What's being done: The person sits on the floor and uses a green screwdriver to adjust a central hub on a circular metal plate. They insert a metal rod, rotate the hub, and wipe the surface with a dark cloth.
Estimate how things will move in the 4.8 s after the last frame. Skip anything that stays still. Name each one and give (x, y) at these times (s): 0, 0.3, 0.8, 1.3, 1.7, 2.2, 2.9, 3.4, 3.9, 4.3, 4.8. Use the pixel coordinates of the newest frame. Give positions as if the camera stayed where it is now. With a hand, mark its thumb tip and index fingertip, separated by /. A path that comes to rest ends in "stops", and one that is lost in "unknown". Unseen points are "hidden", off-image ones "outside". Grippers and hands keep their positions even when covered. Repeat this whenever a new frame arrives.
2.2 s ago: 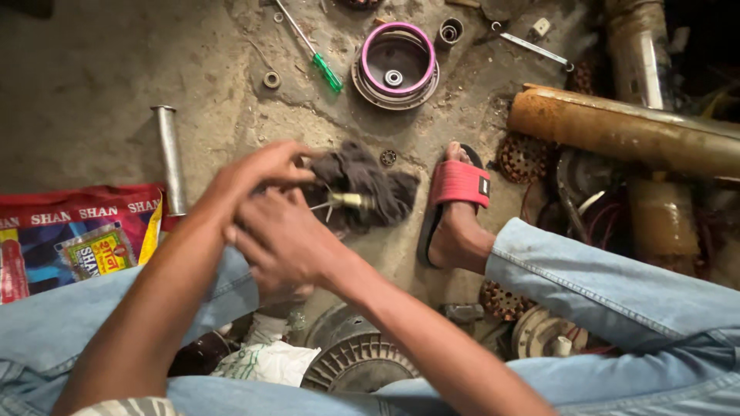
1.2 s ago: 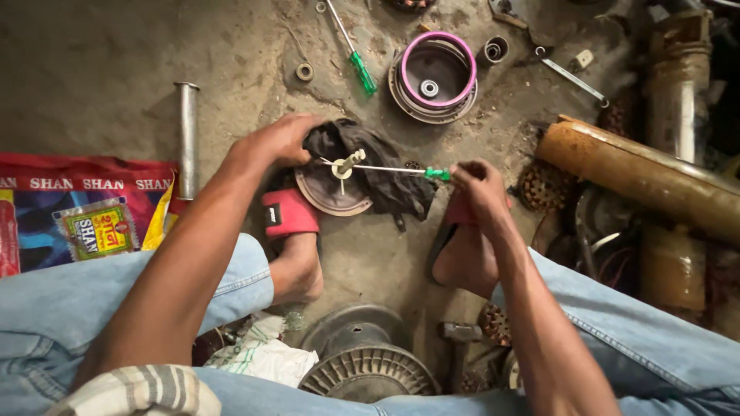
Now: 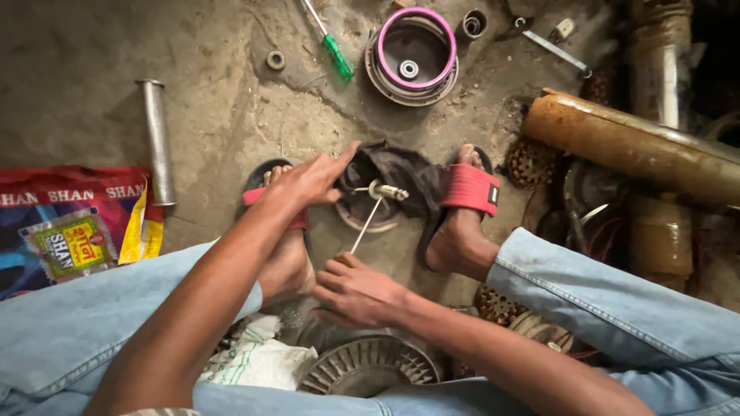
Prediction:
green-handled screwdriver: (356, 246) (357, 245) (359, 248) (363, 246) (385, 243) (438, 176) (431, 168) (424, 185) (425, 189) (438, 192) (434, 194)
circular metal plate with hub: (370, 200) (375, 201) (373, 198) (383, 199) (389, 203) (388, 171) (390, 178) (376, 184) (374, 190) (374, 177) (371, 180)
dark cloth: (399, 176) (403, 172) (391, 177) (406, 179) (403, 185) (387, 175) (388, 182) (383, 173) (381, 173) (377, 164) (374, 164)
left hand: (339, 197)/(357, 136) (358, 200)/(377, 134) (328, 193)/(336, 176) (360, 195)/(383, 140) (374, 205)/(370, 148) (389, 186)/(321, 165) (389, 205)/(320, 182) (375, 211)/(322, 171) (371, 207)/(319, 164) (370, 200)/(311, 155) (367, 202)/(308, 157)
right hand: (312, 318)/(320, 297) (326, 316)/(332, 297) (334, 320)/(333, 296) (335, 319)/(336, 294) (372, 319)/(375, 307) (513, 140)/(490, 145) (516, 126)/(490, 144) (514, 153)/(503, 148) (509, 157)/(470, 147) (538, 188)/(504, 181) (528, 198)/(499, 189)

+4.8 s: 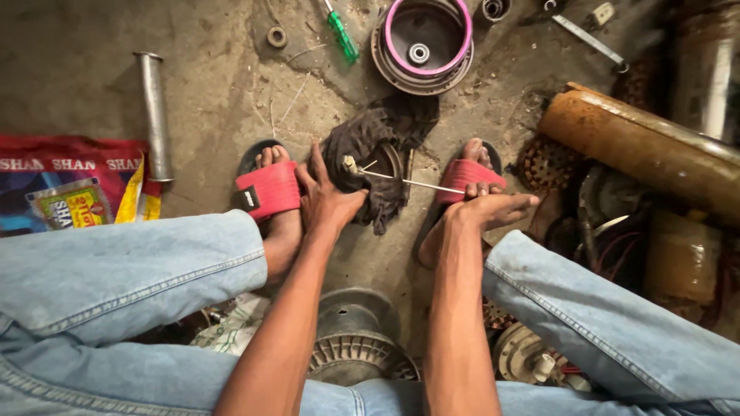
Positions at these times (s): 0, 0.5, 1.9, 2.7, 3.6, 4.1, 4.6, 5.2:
green-handled screwdriver: (439, 188) (440, 178) (440, 189) (441, 175) (399, 163) (308, 206) (346, 154) (438, 101)
circular metal plate with hub: (372, 169) (377, 171) (376, 176) (377, 181) (382, 246) (377, 194) (315, 121) (369, 164)
dark cloth: (377, 153) (380, 156) (378, 157) (379, 160) (399, 221) (393, 189) (323, 121) (376, 150)
left hand: (367, 191)/(308, 140) (369, 193)/(318, 142) (371, 193)/(321, 147) (369, 206)/(332, 146) (345, 259)/(404, 191) (354, 201)/(375, 147) (292, 137)/(276, 103) (340, 194)/(374, 108)
right hand: (539, 202)/(508, 189) (540, 165)/(529, 163) (534, 184)/(499, 181) (520, 135)/(503, 142) (403, 51)/(401, 73) (224, 230)/(231, 222) (375, 187)/(375, 181) outside

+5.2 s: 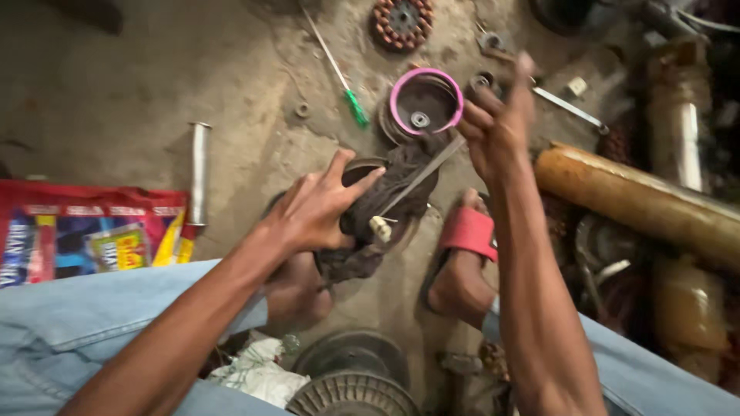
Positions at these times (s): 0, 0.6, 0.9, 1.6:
green-handled screwdriver: (437, 162) (331, 216) hidden hidden
circular metal plate with hub: (376, 214) (360, 184) (310, 182) (396, 202)
dark cloth: (382, 202) (384, 185) (332, 174) (410, 205)
left hand: (350, 240)/(380, 168) (336, 219)/(349, 153) (301, 193)/(287, 164) (379, 221)/(398, 191)
right hand: (529, 67)/(504, 77) (266, 298)/(276, 284) (361, 238)/(366, 236) (271, 169)/(282, 171)

